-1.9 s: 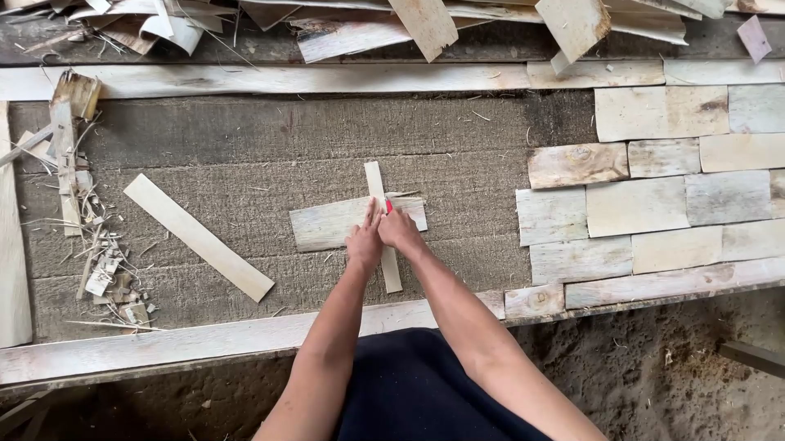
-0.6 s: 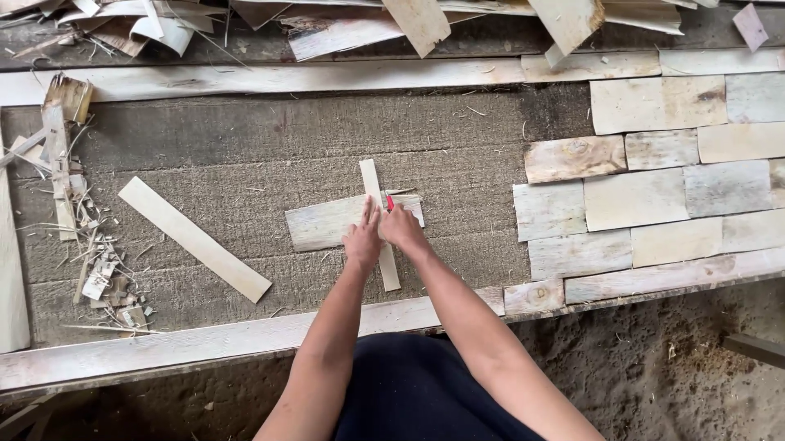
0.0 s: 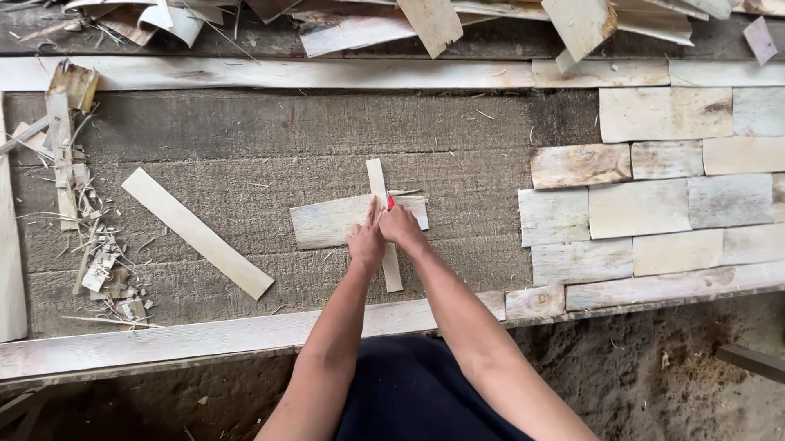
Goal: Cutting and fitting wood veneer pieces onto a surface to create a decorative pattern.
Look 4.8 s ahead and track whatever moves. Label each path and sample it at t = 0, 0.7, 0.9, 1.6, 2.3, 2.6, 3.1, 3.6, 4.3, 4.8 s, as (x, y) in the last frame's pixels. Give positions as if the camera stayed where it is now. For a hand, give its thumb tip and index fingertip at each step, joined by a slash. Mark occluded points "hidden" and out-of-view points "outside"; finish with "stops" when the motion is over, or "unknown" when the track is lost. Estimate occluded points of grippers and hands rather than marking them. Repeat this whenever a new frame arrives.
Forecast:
red utility knife: (390, 203) (401, 253) (409, 266) (400, 243) (392, 238) (407, 275) stops
narrow veneer guide strip: (384, 225) (383, 221) (384, 223) (391, 179) (305, 164) stops
wide rectangular veneer piece: (343, 220) (348, 219) (350, 220) (360, 235) (316, 253) (312, 251) (286, 281) (290, 294) (329, 292) (347, 282)
left hand: (385, 244)/(383, 212) (386, 244)/(382, 208) (390, 244)/(385, 208) (362, 262)/(355, 213) (310, 286)/(296, 231) (311, 287)/(297, 227) (310, 244)/(300, 253) (327, 247)/(315, 270) (363, 247)/(351, 263) (379, 238)/(364, 254)
right hand: (383, 218)/(391, 223) (394, 264)/(400, 269) (391, 280)/(408, 278) (376, 255)/(393, 249) (399, 229)/(408, 229) (357, 220)/(372, 227) (345, 232)/(348, 229) (329, 248)/(342, 268) (365, 244)/(374, 265) (380, 234)/(390, 258)

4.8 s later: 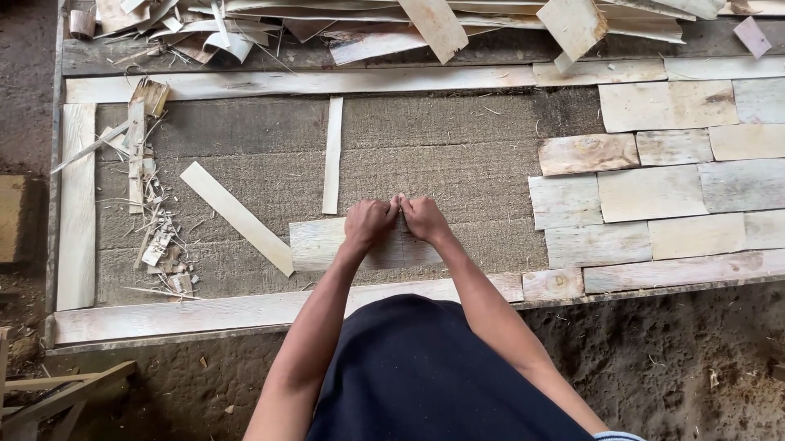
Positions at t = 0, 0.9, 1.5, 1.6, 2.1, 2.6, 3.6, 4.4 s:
wide rectangular veneer piece: (370, 244) (372, 243) (358, 221) (361, 220) (367, 238) (376, 232) (384, 224) (363, 220)
left hand: (399, 201)/(385, 220) (398, 192)/(387, 219) (348, 169)/(355, 194) (349, 169)/(356, 194) (389, 196)/(370, 161) (392, 204)/(373, 197) (409, 235)/(393, 184) (373, 254)/(376, 194)
right hand: (399, 199)/(409, 224) (397, 189)/(404, 218) (362, 220)/(380, 178) (362, 213)/(379, 175) (381, 214)/(385, 191) (391, 207)/(391, 200) (400, 188)/(409, 187) (412, 193)/(416, 201)

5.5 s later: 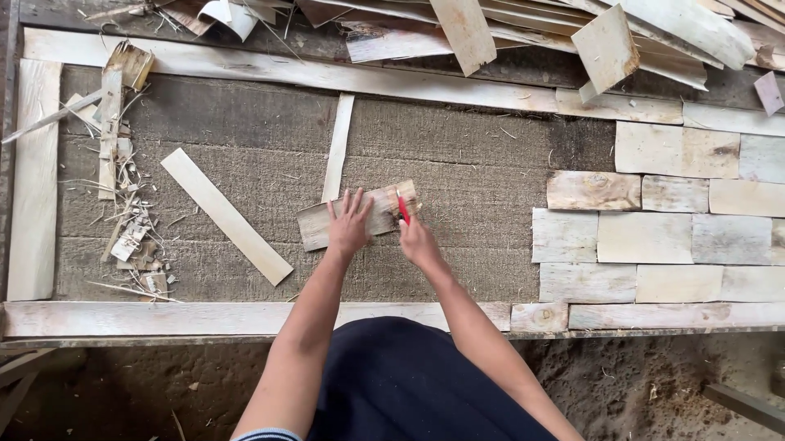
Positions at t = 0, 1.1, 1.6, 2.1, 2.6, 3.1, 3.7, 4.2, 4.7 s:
red utility knife: (404, 209) (385, 197) (383, 197) (381, 196) (387, 212) (395, 230) (410, 257) (438, 243) (489, 281)
wide rectangular veneer piece: (358, 216) (356, 216) (356, 216) (355, 217) (355, 214) (352, 216) (346, 219) (375, 246) (418, 278)
left hand: (371, 239)/(372, 199) (373, 237)/(373, 200) (372, 238)/(372, 200) (373, 237)/(371, 199) (371, 236)/(371, 199) (372, 236)/(372, 198) (371, 239)/(374, 198) (402, 272)/(401, 225) (422, 234)/(421, 215)
right hand: (403, 227)/(403, 232) (390, 216)/(396, 223) (388, 216)/(395, 224) (385, 218)/(392, 229) (388, 232)/(396, 242) (395, 249)/(401, 259) (407, 264)/(411, 281) (410, 249)/(421, 248) (451, 282)/(459, 282)

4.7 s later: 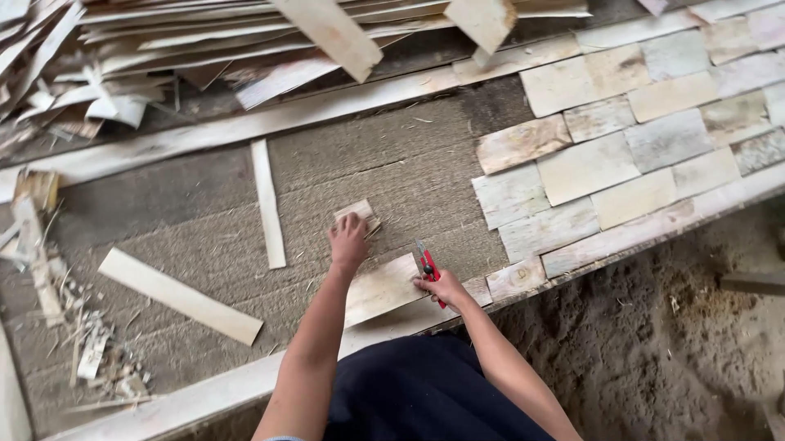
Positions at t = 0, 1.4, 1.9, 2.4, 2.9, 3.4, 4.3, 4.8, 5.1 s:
red utility knife: (430, 272) (447, 252) (470, 259) (462, 295) (473, 303) (513, 270) (522, 248) stops
wide rectangular veneer piece: (380, 290) (378, 259) (396, 262) (382, 278) (404, 290) (443, 279) (459, 260) stops
small brownish veneer offcut: (357, 218) (258, 245) stops
left hand: (373, 246)/(365, 230) (339, 271)/(330, 264) (360, 286)/(355, 279) (346, 297)/(337, 279) (367, 306)/(359, 284) (407, 287)/(397, 276) (429, 277)/(420, 270) stops
right hand: (411, 282)/(421, 279) (432, 256)/(435, 259) (451, 265)/(454, 263) (456, 287)/(451, 286) (457, 297)/(459, 291) (496, 271)/(497, 266) (512, 255)/(508, 248) stops

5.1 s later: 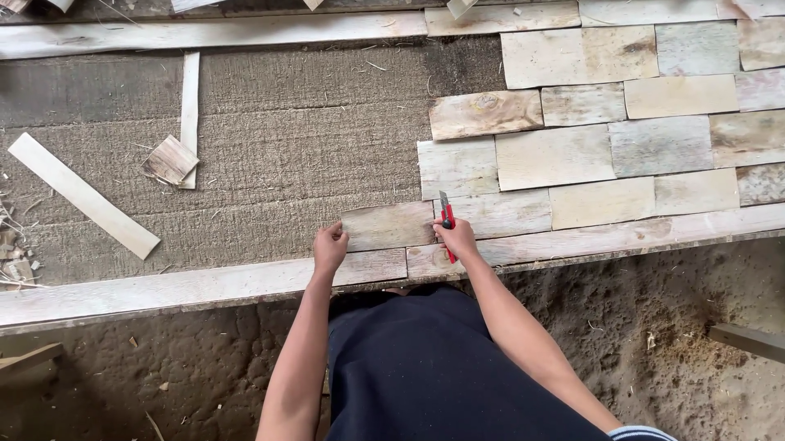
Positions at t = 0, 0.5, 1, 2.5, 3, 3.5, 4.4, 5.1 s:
red utility knife: (448, 224) (448, 224) (447, 225) (516, 136) (518, 133) (517, 134) (504, 137) (394, 181)
left hand: (346, 235)/(341, 225) (345, 234)/(341, 222) (346, 234)/(342, 223) (421, 130)/(419, 104) (443, 131)/(435, 87) (442, 132)/(435, 89) (421, 131)/(411, 103) (293, 250)/(286, 240)
right hand: (436, 229)/(435, 222) (435, 228)/(435, 221) (434, 229)/(435, 222) (502, 130)/(501, 131) (506, 126)/(505, 128) (504, 128)/(503, 130) (490, 132)/(490, 134) (383, 194)/(394, 182)

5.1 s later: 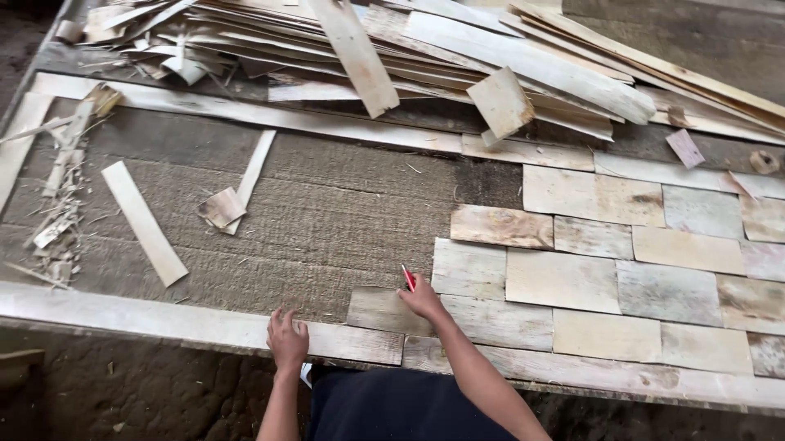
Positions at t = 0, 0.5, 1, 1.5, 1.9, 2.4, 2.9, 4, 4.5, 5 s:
red utility knife: (410, 281) (377, 271) (385, 151) (381, 118) (377, 146) (357, 246) (372, 276) (409, 237) (408, 249) (401, 255)
long veneer sheet with split end: (353, 51) (353, 51) (353, 51) (360, 54) (355, 86) (342, 117) (342, 114) (358, 208) (364, 218) (321, 219)
left hand: (300, 323)/(297, 311) (270, 320)/(268, 308) (267, 276)/(261, 227) (275, 281)/(266, 232) (266, 257)/(262, 230) (312, 207)/(310, 204) (339, 163)/(331, 162) (301, 221)/(315, 213) (330, 245)/(333, 210) (300, 216)/(308, 206)
right hand: (397, 290)/(409, 281) (369, 261)/(367, 264) (371, 144)/(377, 145) (372, 105)/(378, 111) (369, 136)/(373, 137) (338, 240)/(349, 241) (357, 268)/(362, 270) (405, 216)/(410, 223) (401, 228)/(409, 237) (395, 241)/(393, 246)

